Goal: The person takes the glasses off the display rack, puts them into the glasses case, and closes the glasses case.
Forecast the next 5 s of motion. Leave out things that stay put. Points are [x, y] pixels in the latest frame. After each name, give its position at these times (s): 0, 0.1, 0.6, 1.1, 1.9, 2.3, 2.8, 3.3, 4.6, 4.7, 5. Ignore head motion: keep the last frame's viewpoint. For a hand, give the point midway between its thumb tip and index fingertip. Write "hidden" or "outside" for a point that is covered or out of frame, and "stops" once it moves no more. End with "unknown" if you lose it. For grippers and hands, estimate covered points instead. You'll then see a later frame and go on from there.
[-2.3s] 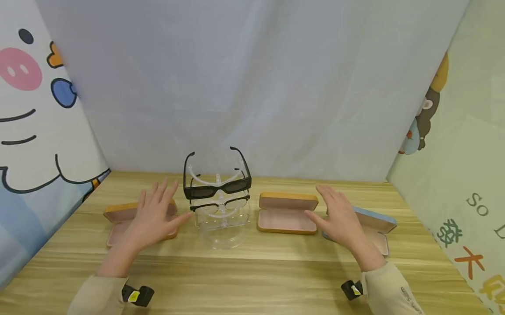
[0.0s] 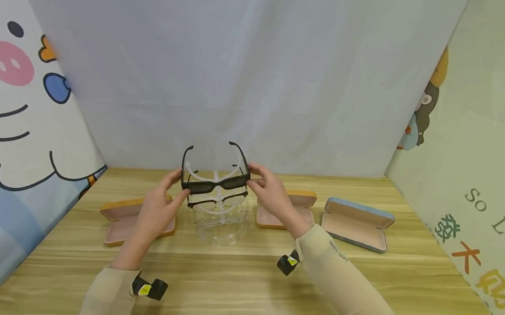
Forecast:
black sunglasses: [216, 184] [216, 183] [226, 180] [246, 184] [270, 188] [276, 190] [282, 193] [283, 195] [288, 200] stops
left hand: [188, 177] [187, 176] [194, 172] [212, 173] [236, 176] [241, 178] [247, 180] [249, 183] [254, 189] stops
right hand: [244, 172] [244, 171] [256, 169] [276, 173] [297, 178] [303, 180] [307, 182] [308, 184] [311, 189] stops

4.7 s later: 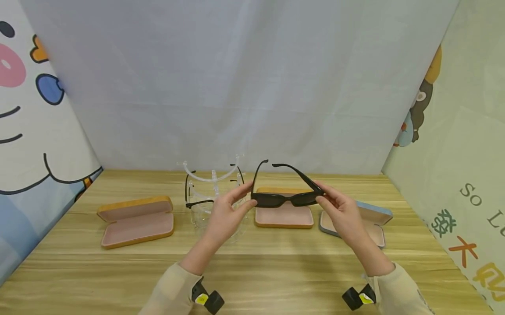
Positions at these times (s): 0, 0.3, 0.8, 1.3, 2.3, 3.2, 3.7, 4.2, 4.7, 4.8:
black sunglasses: [287, 199] [287, 199] [288, 199] [289, 201] [297, 203] [323, 208] [331, 211] [341, 212] [347, 214] [349, 215]
left hand: [253, 189] [254, 190] [256, 192] [258, 195] [269, 197] [292, 201] [299, 201] [307, 199] [312, 202] [313, 204]
right hand: [309, 187] [308, 187] [307, 188] [308, 191] [315, 196] [338, 203] [348, 208] [358, 214] [366, 217] [368, 218]

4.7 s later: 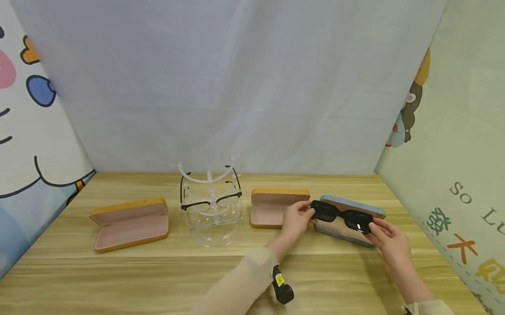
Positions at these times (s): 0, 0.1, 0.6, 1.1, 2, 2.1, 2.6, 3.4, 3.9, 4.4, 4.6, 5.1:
black sunglasses: [342, 214] [343, 215] [350, 219] [351, 221] [349, 225] [350, 224] [351, 227] [351, 227] [351, 227] [351, 227] [351, 227] hidden
left hand: [308, 202] [309, 204] [315, 208] [317, 211] [317, 223] [317, 221] [318, 201] [322, 199] [323, 201] [320, 203] [321, 204] [320, 210]
right hand: [360, 217] [362, 218] [367, 220] [368, 223] [367, 227] [367, 227] [380, 212] [371, 211] [371, 217] [372, 217] [371, 218] [367, 224]

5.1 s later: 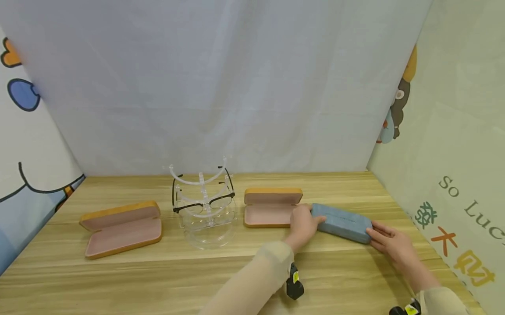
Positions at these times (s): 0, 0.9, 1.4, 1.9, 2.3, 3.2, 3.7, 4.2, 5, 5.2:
left hand: [313, 208] [306, 211] [305, 211] [294, 212] [276, 216] [238, 220] [204, 212] [180, 205] stops
right hand: [359, 221] [358, 222] [351, 214] [340, 207] [316, 209] [282, 210] [263, 204] [250, 199] [232, 189] [231, 190]

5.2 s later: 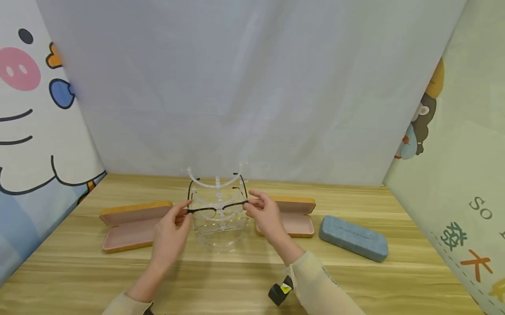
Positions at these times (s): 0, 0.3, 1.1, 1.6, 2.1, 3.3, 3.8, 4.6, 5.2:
black half-rim eyeglasses: [219, 209] [220, 209] [226, 211] [235, 212] [245, 212] [268, 206] [266, 203] [269, 203] [270, 204]
left hand: [192, 204] [192, 203] [197, 205] [204, 208] [211, 213] [234, 204] [233, 197] [237, 199] [239, 201]
right hand: [244, 195] [244, 196] [251, 204] [260, 203] [269, 202] [295, 195] stops

